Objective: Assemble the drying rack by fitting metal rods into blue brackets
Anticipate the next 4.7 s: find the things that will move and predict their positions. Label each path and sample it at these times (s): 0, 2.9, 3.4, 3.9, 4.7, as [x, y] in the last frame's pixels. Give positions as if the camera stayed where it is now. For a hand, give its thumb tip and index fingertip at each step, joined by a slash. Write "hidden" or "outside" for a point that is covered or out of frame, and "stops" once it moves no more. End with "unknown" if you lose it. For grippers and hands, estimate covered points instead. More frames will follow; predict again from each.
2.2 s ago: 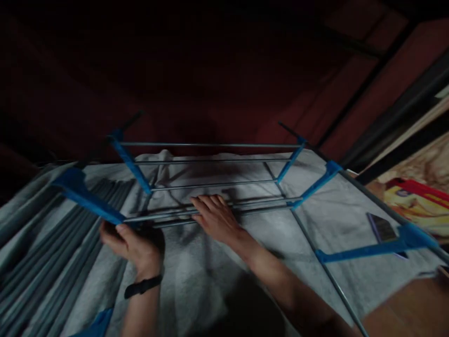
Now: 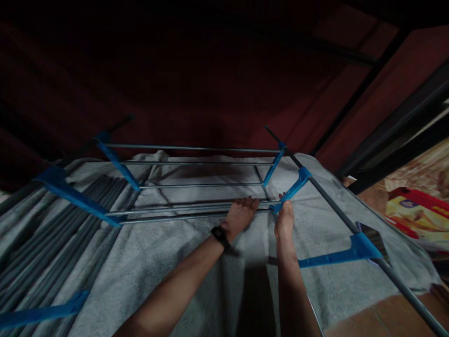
gray metal rod: hidden hidden outside [141, 302] [201, 189]
drying rack frame with blue brackets: [200, 220] [196, 267] [196, 267] [196, 267] [207, 219]
right hand: [287, 203]/[281, 196] [179, 296]/[169, 291] outside [140, 298]/[128, 293] [123, 200]/[122, 183]

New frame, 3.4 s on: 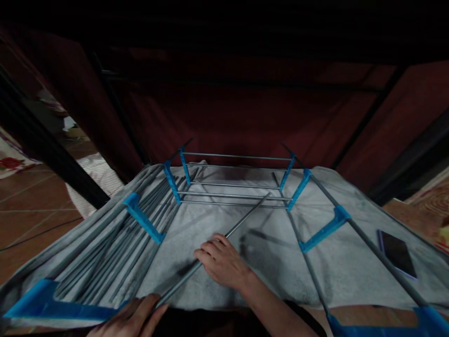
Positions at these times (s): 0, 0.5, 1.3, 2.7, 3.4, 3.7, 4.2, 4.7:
gray metal rod: [210, 252] [209, 219] [236, 174] [234, 176] [233, 172] [232, 176] [230, 172] [229, 172]
drying rack frame with blue brackets: [235, 220] [235, 220] [235, 204] [234, 203] [232, 202] [231, 204] [232, 203] [230, 200]
right hand: [204, 258]/[197, 255] [208, 221]/[201, 219] [199, 177]/[196, 170] [204, 176]/[201, 172] [204, 173]/[203, 172] [203, 176]/[204, 176] [199, 175]/[204, 176] [196, 175]/[203, 174]

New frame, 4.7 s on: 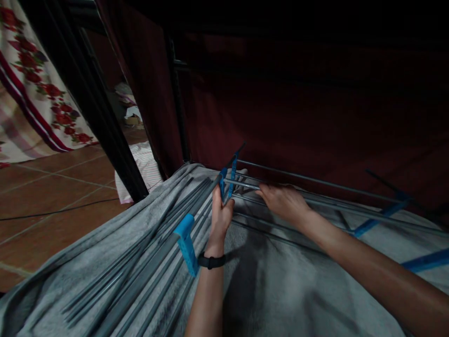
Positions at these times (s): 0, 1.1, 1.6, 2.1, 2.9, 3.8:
gray metal rod: [312, 201] [319, 205] [309, 198] [328, 201] [326, 202] [321, 203]
drying rack frame with blue brackets: [298, 239] [303, 244] [298, 241] [334, 241] [389, 247] [383, 249]
left hand: [232, 199]/[220, 178] [232, 200]/[218, 180] [237, 205]/[228, 188] [350, 241]/[360, 220] outside outside/[433, 248]
right hand: [258, 193]/[263, 192] [254, 191]/[258, 194] [271, 193]/[265, 183] outside/[444, 275] outside outside

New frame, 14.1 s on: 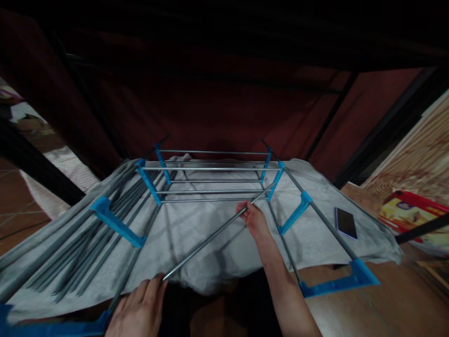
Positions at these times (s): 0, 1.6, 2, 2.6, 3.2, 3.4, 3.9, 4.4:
gray metal rod: [221, 229] [215, 188] [214, 190] [208, 185] stops
drying rack frame with blue brackets: [214, 211] [214, 211] [214, 211] [214, 211] [211, 199] stops
right hand: [246, 201]/[245, 203] [238, 189]/[236, 189] [182, 190]/[173, 189] [159, 182]/[160, 183] [159, 187]/[152, 181] [159, 187]/[152, 181] [149, 186]/[152, 186] [150, 184]/[152, 186]

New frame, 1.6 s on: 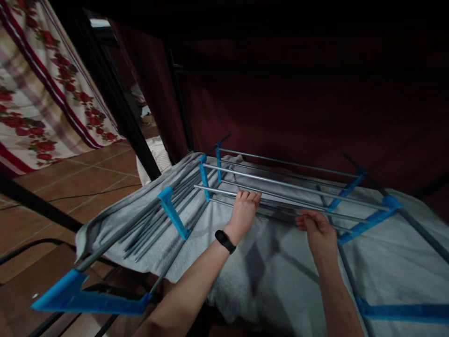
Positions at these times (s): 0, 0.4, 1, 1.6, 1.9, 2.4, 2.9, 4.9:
gray metal rod: [270, 202] [269, 205] [263, 196] [267, 196] [266, 196] [267, 195] [266, 195] [276, 198]
drying rack frame with blue brackets: [270, 223] [270, 223] [270, 223] [261, 213] [260, 214] [260, 215] [259, 215] [265, 217]
left hand: [258, 203]/[261, 195] [253, 202]/[259, 200] [235, 209]/[244, 205] [202, 175]/[210, 176] [205, 176]/[208, 178] [203, 176]/[205, 177] [204, 176]/[205, 176] [197, 171]/[202, 182]
right hand: [305, 215]/[300, 213] [236, 195]/[226, 192] [215, 180]/[214, 180] [213, 184]/[209, 176] [213, 184]/[208, 177] [206, 181]/[207, 181] [206, 180]/[207, 181] [210, 185]/[208, 182]

